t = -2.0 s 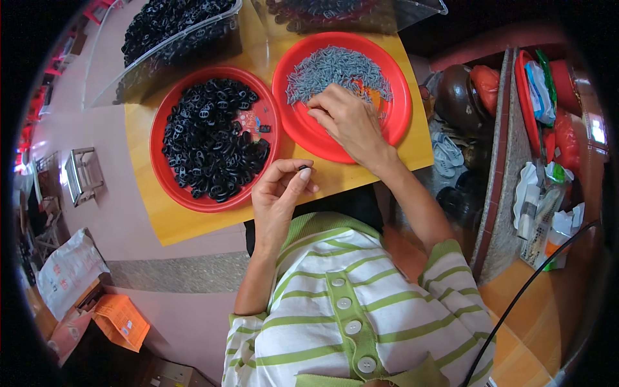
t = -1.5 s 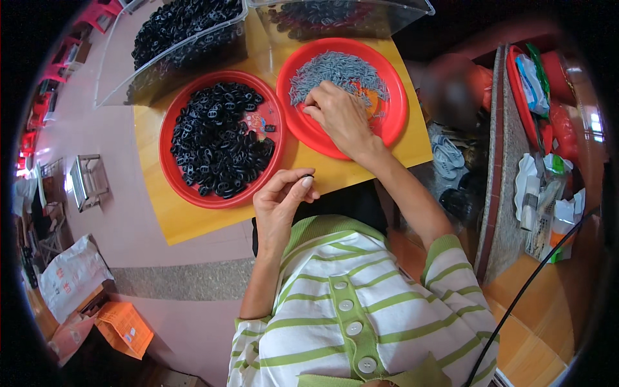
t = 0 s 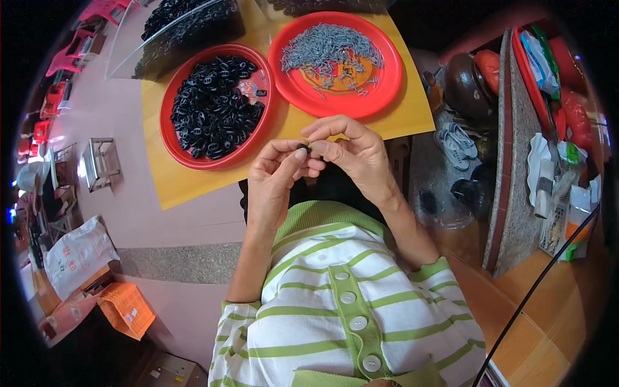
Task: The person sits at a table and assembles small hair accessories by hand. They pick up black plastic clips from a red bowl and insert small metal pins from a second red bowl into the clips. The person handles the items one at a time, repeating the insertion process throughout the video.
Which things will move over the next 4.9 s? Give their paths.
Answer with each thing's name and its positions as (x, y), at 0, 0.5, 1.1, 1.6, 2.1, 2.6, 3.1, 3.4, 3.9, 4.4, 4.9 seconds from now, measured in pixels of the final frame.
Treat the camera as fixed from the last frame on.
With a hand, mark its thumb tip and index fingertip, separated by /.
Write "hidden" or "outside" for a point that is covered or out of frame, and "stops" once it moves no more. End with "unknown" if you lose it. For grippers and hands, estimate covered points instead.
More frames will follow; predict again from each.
small black plastic clip: (304, 148) (299, 156) (306, 154) (297, 150) (293, 132) (270, 120) (261, 126) (264, 126) (245, 116) (260, 114) (275, 112)
black oval plastic clip cover: (261, 93) (261, 93) (261, 93) (261, 93) (261, 93) (261, 93) (261, 93) (258, 95) (253, 98) (274, 100) (284, 100)
small grey metal pin: hidden (303, 157) (302, 152) (302, 149) (295, 127) (273, 117) (267, 125) (270, 125) (268, 119) (266, 112) (282, 110)
left hand: (299, 151)/(304, 142) (293, 156)/(299, 150) (298, 158)/(306, 152) (290, 155)/(300, 149) (290, 135)/(298, 130) (267, 124)/(274, 117) (260, 129)/(263, 123) (262, 129)/(266, 124) (244, 119)/(247, 110) (257, 117)/(261, 109) (274, 116)/(278, 111)
right hand: (321, 145)/(316, 138) (309, 159)/(306, 150) (318, 148)/(315, 145) (309, 143)/(306, 143) (305, 128)/(301, 126) (281, 115)/(278, 113) (259, 100)/(253, 92) (258, 101)/(249, 95) (260, 101)/(258, 90) (282, 105)/(275, 89) (291, 101)/(285, 93)

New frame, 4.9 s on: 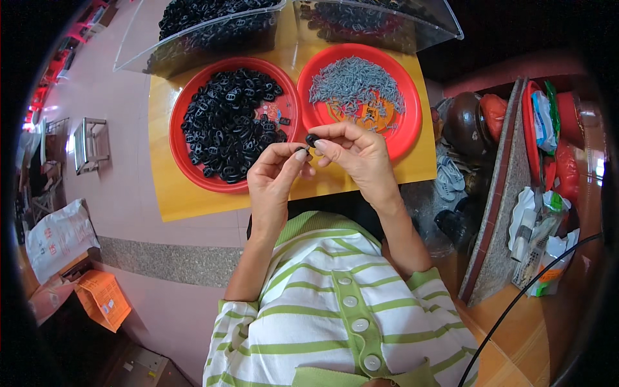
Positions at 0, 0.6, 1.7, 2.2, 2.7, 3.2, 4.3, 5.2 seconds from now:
black oval plastic clip cover: (312, 139) (307, 142) (303, 142) (314, 148) (313, 147) (302, 155) hidden hidden
left hand: (301, 154)/(304, 148) (298, 153)/(301, 146) (291, 146)/(300, 143) (304, 150)/(309, 134) (301, 150)/(309, 144) (292, 157)/(292, 150) (284, 127)/(279, 118) (322, 187)/(320, 181)
right hand: (321, 144)/(315, 133) (317, 147)/(312, 137) (309, 152)/(307, 134) (313, 161)/(318, 147) (310, 158)/(310, 146) (299, 163)/(300, 152) (349, 125)/(351, 121) (340, 119)/(344, 115)

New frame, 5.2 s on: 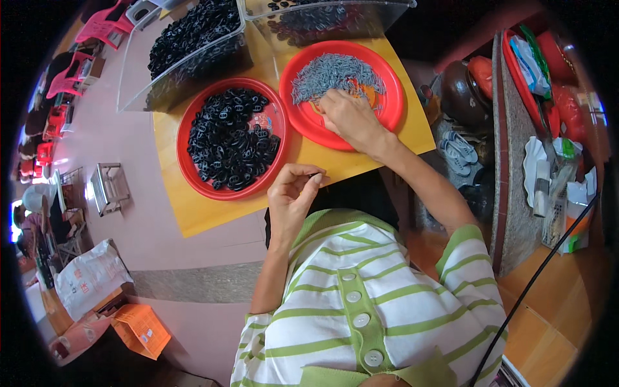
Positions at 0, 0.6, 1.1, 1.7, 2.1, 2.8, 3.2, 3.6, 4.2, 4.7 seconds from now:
small black plastic clip: (320, 174) (300, 162) (292, 155) (290, 155) (287, 155) (276, 162) (270, 168) (267, 167) (254, 167) (251, 162)
small grey metal pin: hidden (311, 139) (295, 148) (293, 151) (291, 153) (279, 160) (270, 164) (272, 165) hidden hidden
left hand: (320, 178)/(317, 173) (295, 164)/(303, 155) (287, 158)/(294, 151) (287, 158)/(293, 152) (284, 158)/(290, 152) (272, 165)/(280, 158) (267, 170)/(273, 165) (263, 170)/(269, 166) (251, 171)/(257, 164) (250, 166)/(253, 158)
right hand: (326, 114)/(329, 108) (319, 141)/(313, 134) (302, 146)/(296, 144) (299, 151)/(294, 148) (297, 150)/(293, 148) (285, 156)/(282, 155) (276, 158)/(274, 159) (269, 146)/(268, 139) (267, 148)/(264, 140) (274, 147)/(273, 137)

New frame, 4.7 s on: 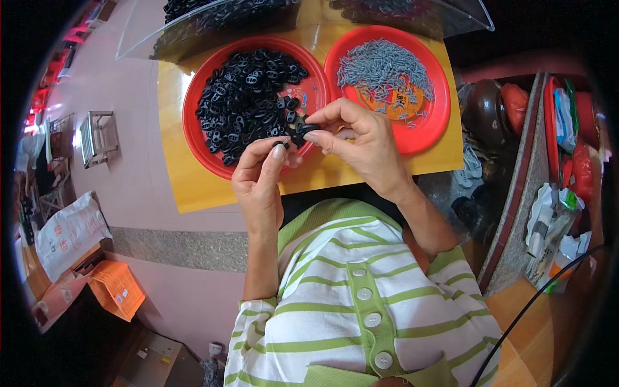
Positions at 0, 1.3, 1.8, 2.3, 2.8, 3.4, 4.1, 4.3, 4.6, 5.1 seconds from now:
small black plastic clip: (280, 145) (302, 134) (305, 137) (302, 135) (318, 139) (337, 111) hidden hidden hidden hidden
black oval plastic clip cover: (309, 129) (308, 127) (308, 134) (304, 133) (320, 138) (338, 110) hidden hidden hidden hidden
left hand: (279, 150)/(284, 141) (299, 140)/(302, 129) (304, 144)/(307, 134) (288, 140)/(297, 138) (308, 146)/(309, 129) (315, 127)/(308, 105) (296, 127)/(305, 117) (299, 126)/(304, 117) (299, 123)/(302, 114) (325, 138)/(316, 131)
right hand: (315, 135)/(314, 121) (319, 131)/(313, 123) (319, 139)/(314, 132) (312, 146)/(312, 126) (327, 151)/(327, 134) (349, 112)/(347, 99) (412, 52)/(411, 47) (380, 113)/(380, 111) (372, 116)/(375, 113) (366, 123)/(370, 119)

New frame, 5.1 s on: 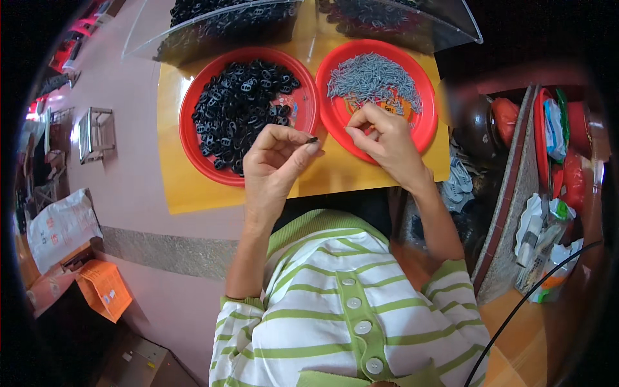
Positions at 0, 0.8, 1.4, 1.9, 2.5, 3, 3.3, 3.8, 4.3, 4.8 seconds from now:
small black plastic clip: (311, 140) (315, 141) (306, 138) (311, 143) (314, 146) (314, 147) (314, 148) (308, 144) (296, 142) (301, 147)
small grey metal pin: hidden hidden (328, 139) (320, 143) (322, 145) (322, 146) (321, 148) (315, 145) (302, 140) hidden
left hand: (311, 145)/(303, 138) (315, 143)/(320, 142) (296, 138)/(309, 128) (308, 148)/(313, 137) (306, 150)/(314, 146) unknown
right hand: (352, 132)/(356, 129) (333, 148)/(335, 139) (335, 143)/(337, 136) (332, 145)/(332, 139) (332, 148)/(333, 141) (330, 148)/(334, 142) (328, 151)/(332, 145) (324, 149)/(324, 143) (311, 134)/(310, 133) (292, 116)/(290, 103)

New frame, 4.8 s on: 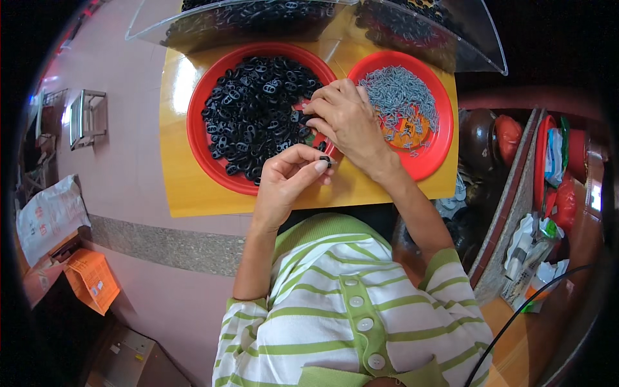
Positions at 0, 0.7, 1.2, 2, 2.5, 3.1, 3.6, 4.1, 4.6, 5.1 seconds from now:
small black plastic clip: (325, 161) (318, 155) (331, 156) (328, 157) (336, 157) (330, 150) (347, 163) (344, 183) (442, 63) hidden
black oval plastic clip cover: hidden (338, 147) (356, 150) (343, 158) (341, 155) (332, 150) (348, 162) (345, 183) (442, 63) hidden
left hand: (321, 164)/(325, 160) (315, 162)/(319, 152) (329, 161)/(334, 152) (325, 161)/(329, 158) (330, 161)/(335, 156) (319, 151)/(325, 152) (336, 166)/(341, 145) (337, 185)/(337, 173) (304, 128)/(303, 108) (298, 123)/(294, 110)
right hand: (314, 123)/(315, 110) (343, 153)/(340, 141) (358, 160)/(354, 136) (352, 164)/(345, 148) (351, 164)/(345, 148) (341, 168)/(348, 138) (348, 179)/(353, 160) (342, 194)/(347, 178) (438, 77)/(440, 62) (435, 89)/(437, 86)

